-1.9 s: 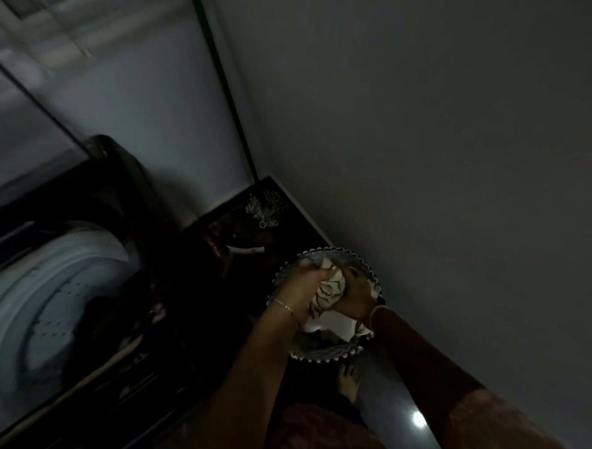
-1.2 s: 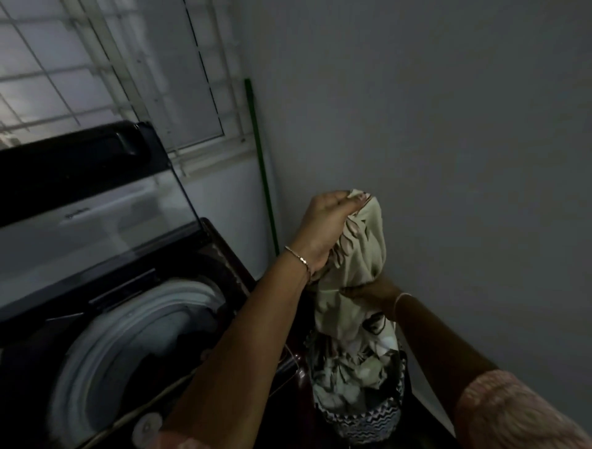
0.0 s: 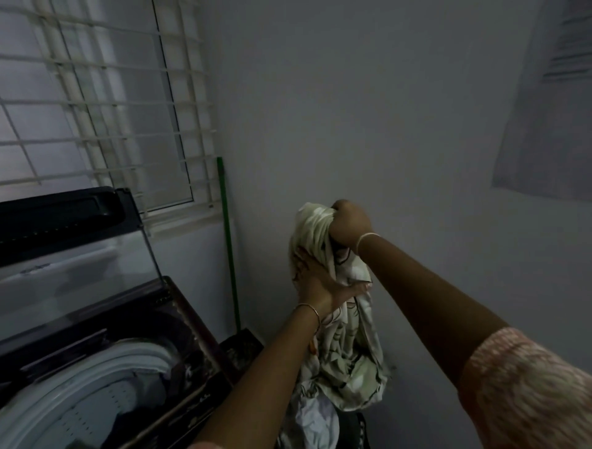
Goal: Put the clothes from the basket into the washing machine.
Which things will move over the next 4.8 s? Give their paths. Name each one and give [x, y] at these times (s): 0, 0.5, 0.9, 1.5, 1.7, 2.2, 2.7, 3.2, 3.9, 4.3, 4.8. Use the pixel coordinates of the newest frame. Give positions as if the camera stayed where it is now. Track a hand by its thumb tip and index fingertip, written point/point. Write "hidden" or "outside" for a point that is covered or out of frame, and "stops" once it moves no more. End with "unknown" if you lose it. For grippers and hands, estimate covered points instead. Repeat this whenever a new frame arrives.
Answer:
cream patterned sheet: [340, 319] [328, 327] [320, 316] [316, 301] [315, 296] [319, 318] [300, 299] [297, 302] [313, 294] [310, 289] [304, 287]
right hand: [333, 215]/[333, 209] [290, 245]/[280, 222] [309, 304]/[324, 259] [325, 238]/[317, 230] [318, 229]/[309, 223] [280, 242]/[268, 226] [286, 311]/[329, 274] [301, 303]/[308, 278] [307, 245]/[312, 244] [307, 244]/[314, 238] [278, 248]/[283, 232]

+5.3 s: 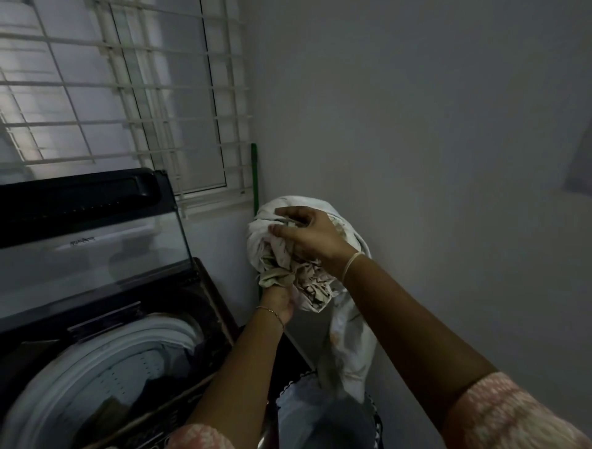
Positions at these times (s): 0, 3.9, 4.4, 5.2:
cream patterned sheet: [313, 273] [290, 268] [295, 271] [303, 276]
right hand: [274, 228]/[278, 211] [329, 238]/[321, 248] unknown

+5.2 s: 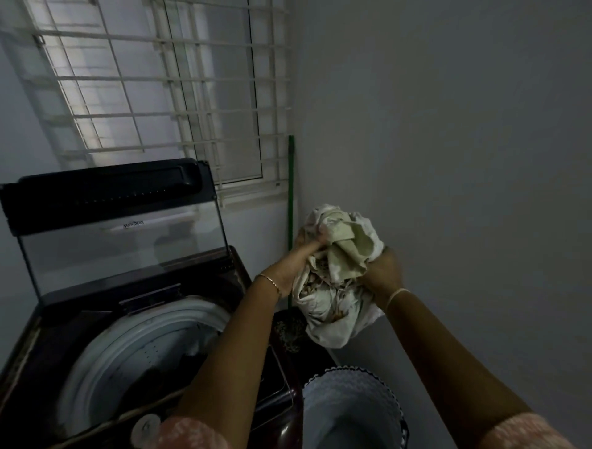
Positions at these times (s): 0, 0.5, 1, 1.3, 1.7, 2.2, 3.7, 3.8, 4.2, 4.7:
cream patterned sheet: [338, 273] [320, 262] [320, 251] [317, 245] [302, 250] [246, 287] [177, 378] [179, 394] [175, 393] [154, 392]
left hand: [329, 229]/[330, 231] [309, 247]/[315, 249] [285, 245]/[308, 244] [283, 236]/[304, 236] [275, 230]/[289, 236] [214, 264]/[235, 263] unknown
right hand: [341, 258]/[360, 250] [315, 252]/[341, 218] [354, 215]/[353, 217] [358, 218]/[345, 225] [338, 230]/[324, 234] [278, 250]/[263, 263] [198, 337]/[204, 344] [201, 344]/[208, 347] [182, 348]/[184, 353] [153, 358]/[154, 357]

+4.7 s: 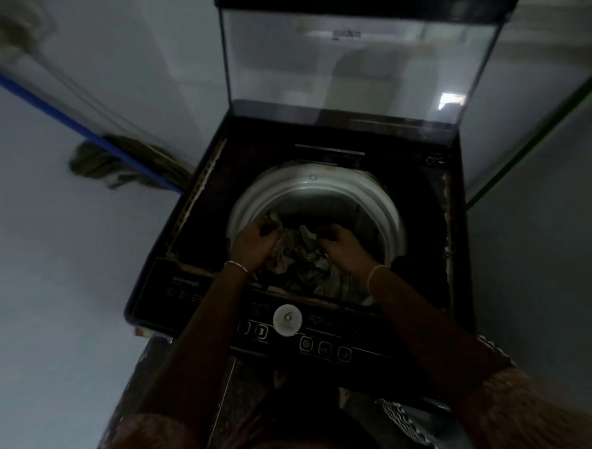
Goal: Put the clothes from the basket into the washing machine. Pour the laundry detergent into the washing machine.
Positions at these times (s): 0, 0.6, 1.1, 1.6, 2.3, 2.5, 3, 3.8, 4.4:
colorful detergent pouch: hidden hidden [151, 323] [151, 323] [149, 323] [145, 324] [117, 324] outside outside
left hand: [281, 229]/[280, 227] [65, 310]/[67, 303] [26, 372]/[28, 365] [97, 333]/[94, 334] [135, 329]/[134, 329] [129, 328]/[126, 329] [104, 335]/[91, 342] outside outside
right hand: [312, 239]/[312, 234] [124, 282]/[123, 266] [68, 336]/[75, 327] [121, 312]/[126, 309] [150, 311]/[152, 308] [143, 314]/[141, 311] [104, 319]/[107, 313] outside outside

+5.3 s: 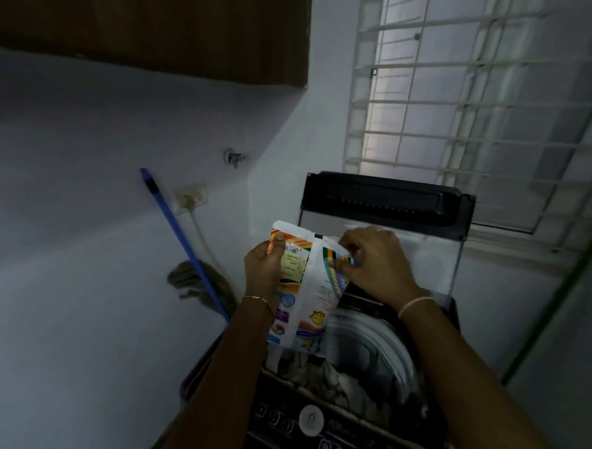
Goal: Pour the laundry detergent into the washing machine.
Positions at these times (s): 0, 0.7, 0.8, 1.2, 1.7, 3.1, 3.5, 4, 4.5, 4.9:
colorful detergent pouch: [305, 287] [326, 274] [324, 273] [336, 279] [339, 280] [380, 352] [379, 351] [380, 350] [385, 349] [387, 346]
left hand: [283, 236]/[292, 249] [319, 232]/[327, 245] [315, 230]/[323, 240] [324, 278]/[335, 298] [325, 296]/[346, 313] [365, 345]/[358, 331] [366, 341]/[357, 320] [370, 338]/[361, 320] [374, 336]/[366, 315] [379, 333]/[367, 307]
right hand: [330, 263]/[341, 254] [335, 238]/[342, 246] [332, 233]/[338, 241] [337, 235]/[347, 243] [345, 240]/[353, 251] [432, 368]/[434, 377] [437, 375]/[435, 381] [438, 378]/[440, 390] [440, 381]/[448, 398] [441, 375]/[446, 394]

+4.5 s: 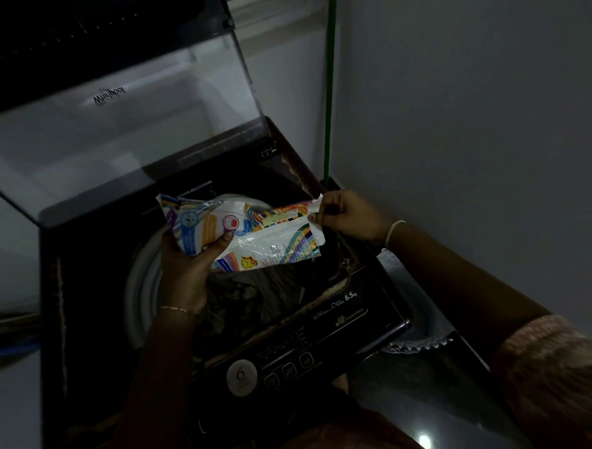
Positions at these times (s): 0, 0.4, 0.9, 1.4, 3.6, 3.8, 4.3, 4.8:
colorful detergent pouch: [250, 233] [250, 230] [249, 225] [250, 226] [221, 228] [208, 226] [115, 250] [14, 320]
left hand: [231, 236]/[204, 216] [232, 230]/[197, 208] stops
right hand: [312, 218]/[325, 224] [310, 213]/[321, 222] [309, 207]/[317, 218] [315, 214]/[311, 213] [247, 180]/[257, 184] [204, 158]/[224, 172] [18, 186]/[91, 180] outside

